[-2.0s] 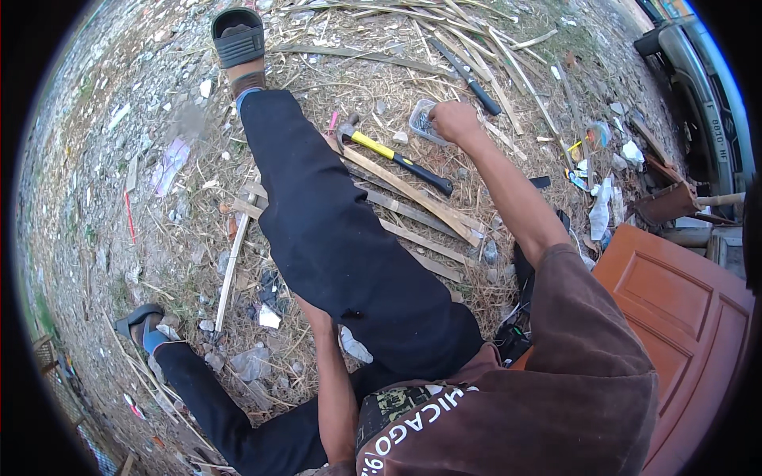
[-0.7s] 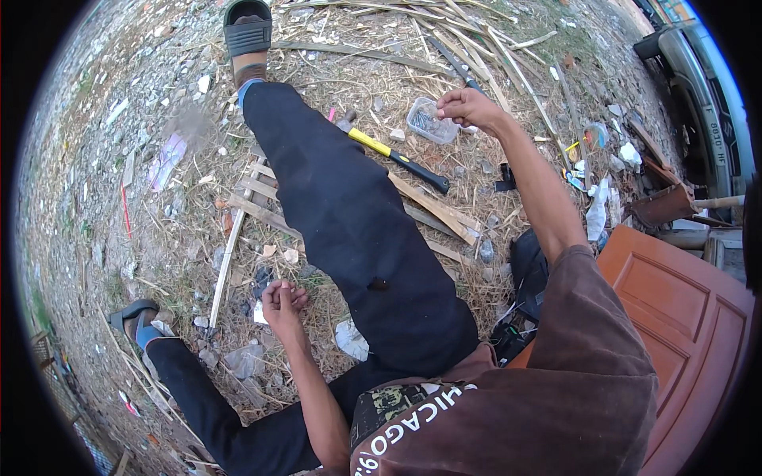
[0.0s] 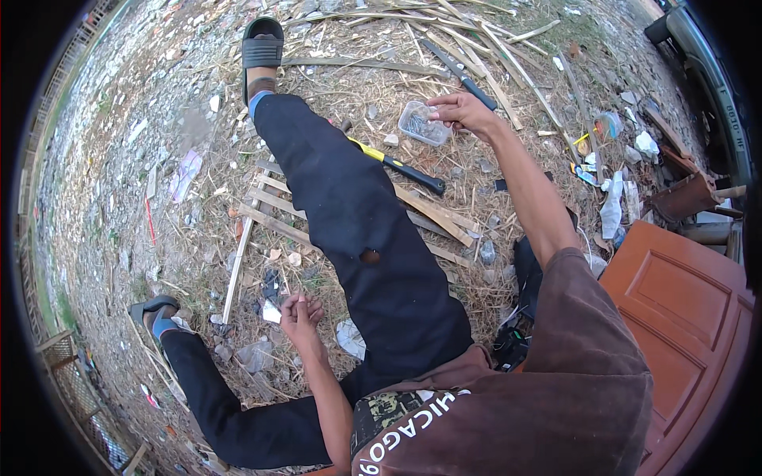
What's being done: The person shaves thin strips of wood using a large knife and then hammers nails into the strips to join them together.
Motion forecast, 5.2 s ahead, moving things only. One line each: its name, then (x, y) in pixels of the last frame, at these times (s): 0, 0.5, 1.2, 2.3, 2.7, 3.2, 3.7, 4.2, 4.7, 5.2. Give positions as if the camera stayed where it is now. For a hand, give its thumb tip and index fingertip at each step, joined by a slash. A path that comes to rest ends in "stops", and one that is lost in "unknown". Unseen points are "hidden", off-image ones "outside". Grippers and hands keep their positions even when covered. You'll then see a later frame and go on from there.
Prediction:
left hand: (300, 298)/(299, 296) (299, 291)/(298, 289) (286, 261)/(286, 259) stops
right hand: (434, 117)/(426, 105) (443, 117)/(442, 115) (435, 123)/(431, 124) (429, 122)/(425, 114) (436, 117)/(434, 114) (437, 122)/(441, 120) (434, 135)/(440, 129) (442, 127)/(443, 125) (432, 133)/(420, 131) (433, 130)/(423, 127)

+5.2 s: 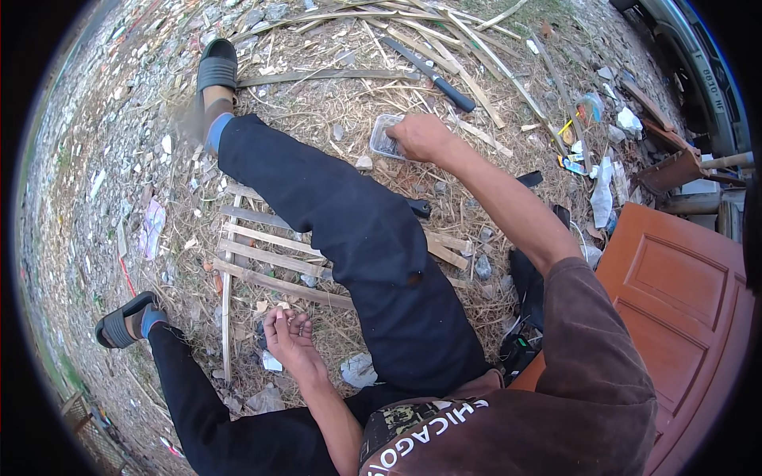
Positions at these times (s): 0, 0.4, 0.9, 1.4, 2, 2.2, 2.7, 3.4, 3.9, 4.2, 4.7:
small metal nail: hidden hidden hidden hidden hidden hidden hidden (399, 128) (218, 283) (237, 285) (215, 260)
right hand: (407, 141)/(395, 139) (407, 143)/(396, 141) (398, 146)/(396, 142) (396, 148)/(391, 141) (388, 150)/(385, 141) (390, 141)/(389, 137) (398, 131)/(398, 130) (399, 123)/(399, 121) (222, 271)/(226, 270) (239, 281)/(241, 287) (418, 174)/(415, 171)

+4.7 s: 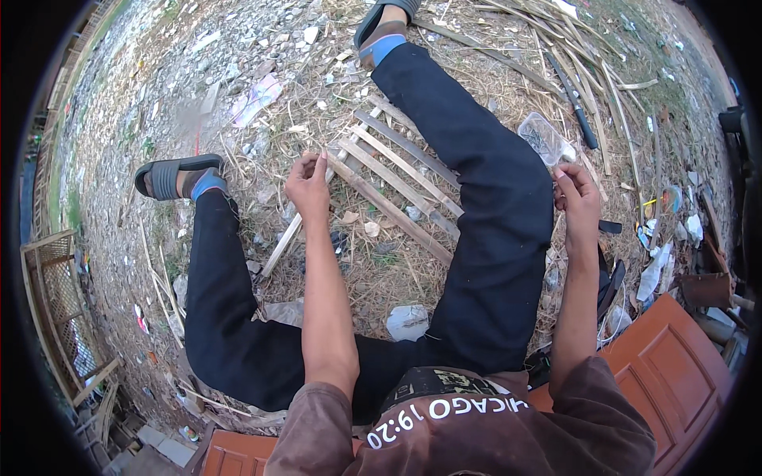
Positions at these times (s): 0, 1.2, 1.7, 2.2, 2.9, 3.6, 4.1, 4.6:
claw hammer with yellow and black handle: hidden hidden (498, 154) (565, 122) (374, 152) (363, 175) (354, 168) (361, 177)
right hand: (557, 172)/(554, 169) (518, 198)/(523, 181) (513, 186)/(520, 176) (565, 173)/(556, 181) (402, 206)/(407, 201) (398, 214)/(403, 207) stops

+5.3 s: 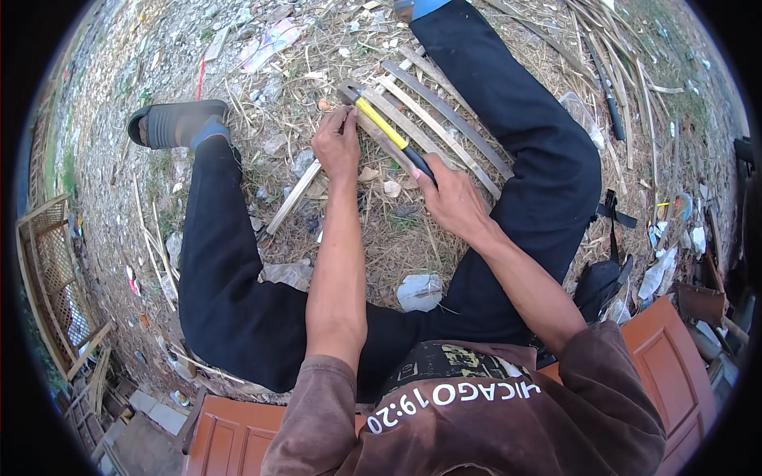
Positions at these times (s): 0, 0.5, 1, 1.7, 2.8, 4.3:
claw hammer with yellow and black handle: (388, 131) (421, 119) (431, 101) (462, 87) (543, 260) (563, 195)
small metal nail: (352, 108) (353, 110) (356, 109) (371, 113) hidden hidden
thin brownish wood strip: (402, 161) (402, 161) (402, 161) (402, 161) (513, 267) (386, 169)
thin pale curved wood strip: (617, 214) (617, 214) (617, 214) (617, 214) (617, 214) (552, 152)
left hand: (352, 112)/(345, 109) (353, 112)/(347, 110) (355, 112)/(350, 109) (374, 115)/(368, 110) (365, 117)/(358, 101) (358, 112)/(351, 102)
right hand: (416, 171)/(423, 166) (435, 165)/(444, 169) (428, 163)/(439, 166) (447, 164)/(453, 159) (522, 294)/(537, 289) (566, 234)/(573, 229)

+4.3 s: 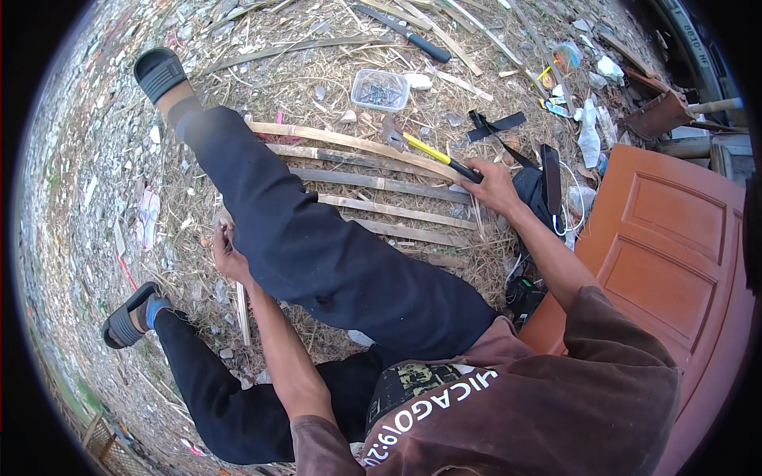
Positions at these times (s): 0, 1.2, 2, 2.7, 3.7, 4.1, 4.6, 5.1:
claw hammer with yellow and black handle: (432, 154) (281, 118) (239, 215) (242, 236) (257, 221) (252, 233) (245, 234) (253, 236)
thin pale curved wood strip: (363, 144) (370, 206) stops
left hand: (229, 228)/(221, 223) (234, 220)/(224, 216) (237, 217)/(227, 215) (236, 218)/(229, 214) stops
right hand: (462, 182)/(466, 172) (310, 184)/(317, 188) (275, 278)/(285, 271) (288, 270)/(296, 261) (292, 252)/(305, 250) (289, 258)/(299, 250) (287, 265)/(296, 256) (291, 264)/(300, 256)

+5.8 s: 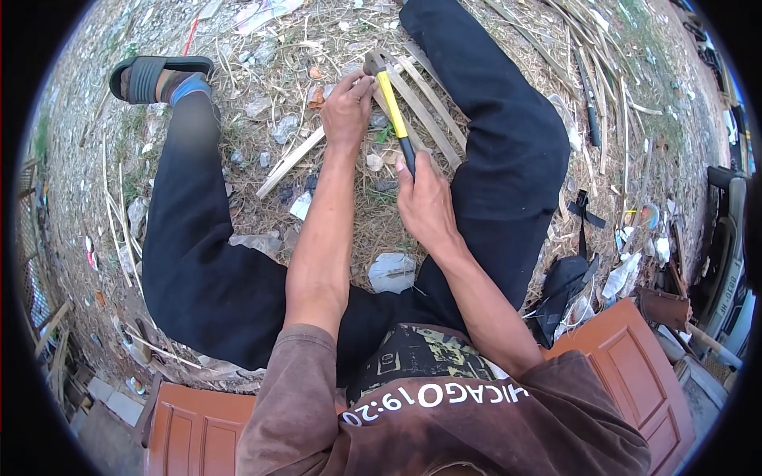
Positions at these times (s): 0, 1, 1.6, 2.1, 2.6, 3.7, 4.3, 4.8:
claw hammer with yellow and black handle: (394, 113) (405, 96) (390, 107) (411, 98) (412, 89) (603, 182) (491, 226) hidden
thin brownish wood strip: (385, 106) (385, 106) (385, 106) (385, 106) (385, 106) (441, 144) (479, 215) (416, 146)
left hand: (373, 83)/(370, 78) (373, 83)/(369, 77) (373, 85)/(369, 80) (370, 86)/(366, 80) (371, 83)/(366, 77) (385, 125)/(364, 69) (357, 98)/(355, 69) (384, 129)/(362, 76)
right hand: (401, 160)/(414, 168) (408, 149)/(423, 158) (397, 159)/(411, 164) (405, 151)/(415, 163) (409, 149)/(423, 157) (537, 219)/(553, 231) (474, 269)/(491, 262) (491, 262)/(504, 260)

